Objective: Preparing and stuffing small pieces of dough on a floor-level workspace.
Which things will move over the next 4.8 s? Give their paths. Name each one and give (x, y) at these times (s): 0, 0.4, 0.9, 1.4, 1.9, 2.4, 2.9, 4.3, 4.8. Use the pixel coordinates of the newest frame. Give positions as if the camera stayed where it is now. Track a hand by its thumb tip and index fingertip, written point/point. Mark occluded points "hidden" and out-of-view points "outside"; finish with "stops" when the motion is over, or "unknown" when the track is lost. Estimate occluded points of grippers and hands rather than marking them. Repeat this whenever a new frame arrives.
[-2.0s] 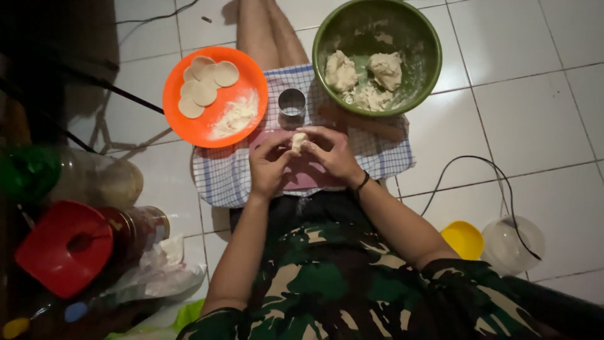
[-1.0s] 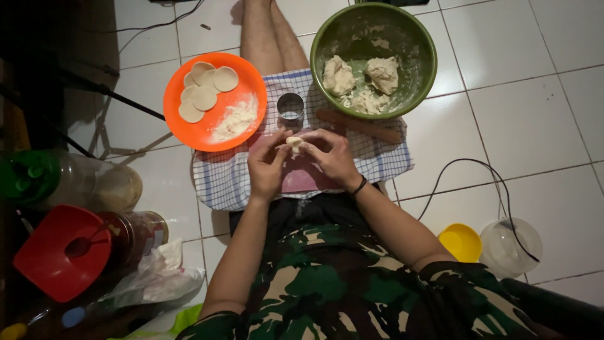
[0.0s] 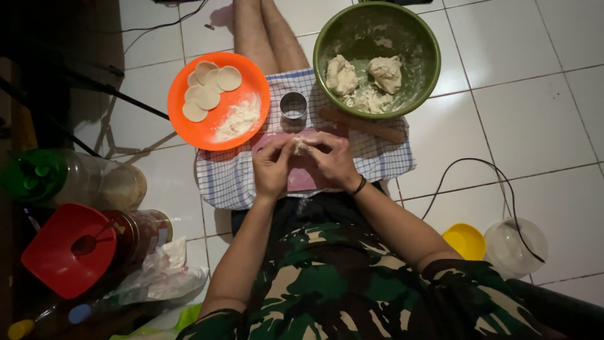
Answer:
left hand: (296, 143)/(295, 136) (296, 144)/(296, 132) (291, 142)/(294, 133) (297, 144)/(300, 134) (289, 141)/(292, 130) (298, 143)/(299, 135) (298, 145)/(304, 137) (290, 139)/(294, 123) (295, 141)/(298, 124)
right hand: (299, 147)/(300, 142) (300, 148)/(299, 143) (293, 153)/(296, 130) (295, 155)/(296, 128) (295, 155)/(299, 122) (296, 160)/(293, 123) (297, 161)/(294, 124) (292, 154)/(297, 118) (295, 155)/(294, 122)

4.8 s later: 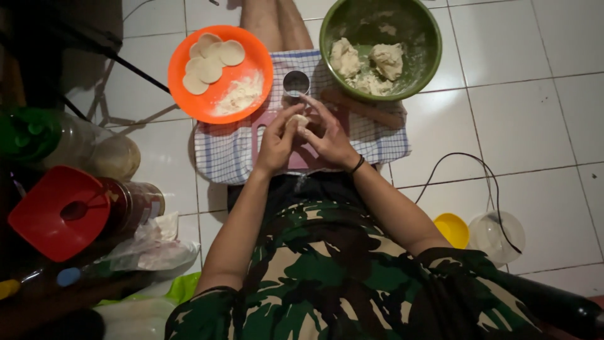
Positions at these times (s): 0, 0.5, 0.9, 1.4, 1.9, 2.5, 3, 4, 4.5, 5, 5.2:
left hand: (296, 120)/(301, 102) (293, 119)/(300, 106) (293, 119)/(297, 99) (297, 118)/(298, 102) (295, 117)/(296, 102) (296, 117)/(293, 108) (290, 116)/(282, 103) (296, 118)/(300, 109) (303, 129)/(298, 113) (294, 118)/(291, 105) (296, 120)/(296, 110)
right hand: (295, 135)/(297, 100) (304, 122)/(310, 86) (301, 120)/(302, 105) (297, 122)/(297, 109) (293, 129)/(295, 103) (292, 136)/(293, 102) (300, 122)/(301, 95) (294, 131)/(294, 104) (303, 126)/(298, 108) (298, 127)/(298, 102) (298, 129)/(297, 100)

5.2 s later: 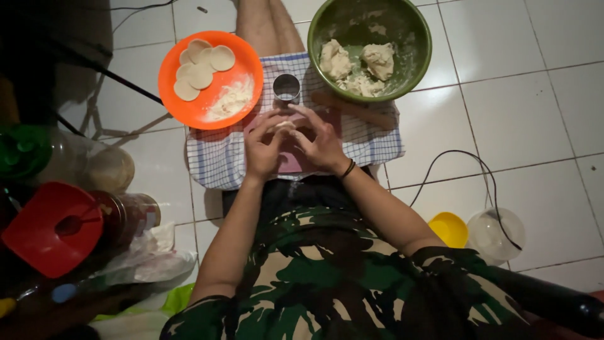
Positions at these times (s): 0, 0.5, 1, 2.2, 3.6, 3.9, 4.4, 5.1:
left hand: (288, 126)/(287, 116) (285, 125)/(285, 117) (287, 127)/(290, 122) (285, 126)/(295, 123) (286, 126)/(286, 111) (281, 127)/(286, 114) (274, 126)/(278, 111) (282, 131)/(281, 119)
right hand: (289, 135)/(288, 107) (286, 139)/(284, 108) (286, 140)/(284, 111) (280, 143)/(282, 101) (284, 139)/(285, 102) (281, 146)/(281, 102) (272, 149)/(276, 107) (285, 132)/(289, 125)

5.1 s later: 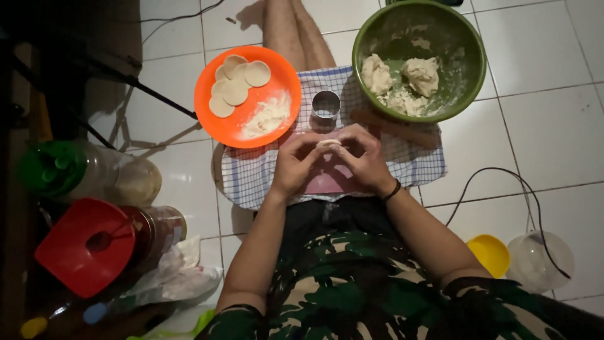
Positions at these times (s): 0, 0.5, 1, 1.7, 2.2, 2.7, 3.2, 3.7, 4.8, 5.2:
left hand: (324, 148)/(324, 136) (330, 153)/(326, 144) (331, 146)/(332, 147) (329, 153)/(329, 146) (319, 145)/(322, 143) (327, 153)/(322, 131) (319, 148)/(316, 136) (324, 150)/(322, 145) (331, 154)/(322, 131) (325, 153)/(318, 138)
right hand: (328, 149)/(333, 142) (326, 157)/(323, 137) (331, 158)/(325, 139) (329, 155)/(324, 139) (321, 170)/(320, 134) (328, 161)/(326, 130) (322, 165)/(323, 132) (321, 159)/(322, 134) (329, 144)/(328, 135) (324, 154)/(323, 136)

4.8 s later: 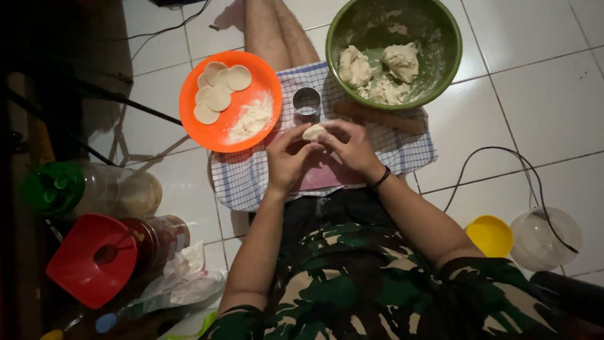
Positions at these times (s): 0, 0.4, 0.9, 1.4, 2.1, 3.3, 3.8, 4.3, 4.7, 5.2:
left hand: (322, 144)/(310, 123) (316, 144)/(308, 130) (318, 141)/(313, 135) (320, 143)/(314, 137) (317, 143)/(308, 127) (314, 140)/(306, 128) (319, 140)/(314, 135) (313, 136)/(309, 132) (313, 139)/(310, 136) (317, 143)/(315, 140)
right hand: (319, 135)/(318, 126) (314, 146)/(312, 128) (320, 147)/(314, 132) (323, 145)/(316, 136) (317, 141)/(315, 124) (318, 142)/(316, 131) (320, 146)/(318, 140) (320, 139)/(318, 131) (320, 142)/(318, 137) (320, 147)/(319, 142)

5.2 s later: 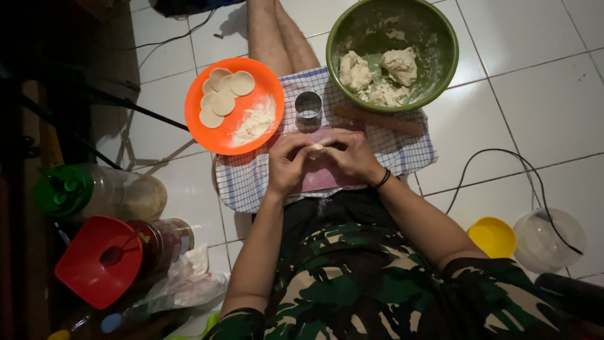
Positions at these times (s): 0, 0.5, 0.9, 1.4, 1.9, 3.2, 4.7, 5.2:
small piece of pale dough: (316, 148) (315, 143) (311, 141) (315, 147) (310, 142) (312, 130) (314, 137) (311, 143)
left hand: (316, 147)/(314, 144) (320, 145)/(315, 141) (314, 144)/(311, 140) (323, 151)/(320, 142) (316, 144)/(318, 137) (312, 127)/(317, 125) (309, 137)/(310, 133) (313, 138)/(308, 135)
right hand: (319, 151)/(318, 146) (316, 149)/(314, 140) (313, 157)/(309, 133) (317, 157)/(305, 130) (313, 156)/(302, 126) (312, 140)/(304, 108) (308, 151)/(303, 120) (309, 152)/(298, 120)

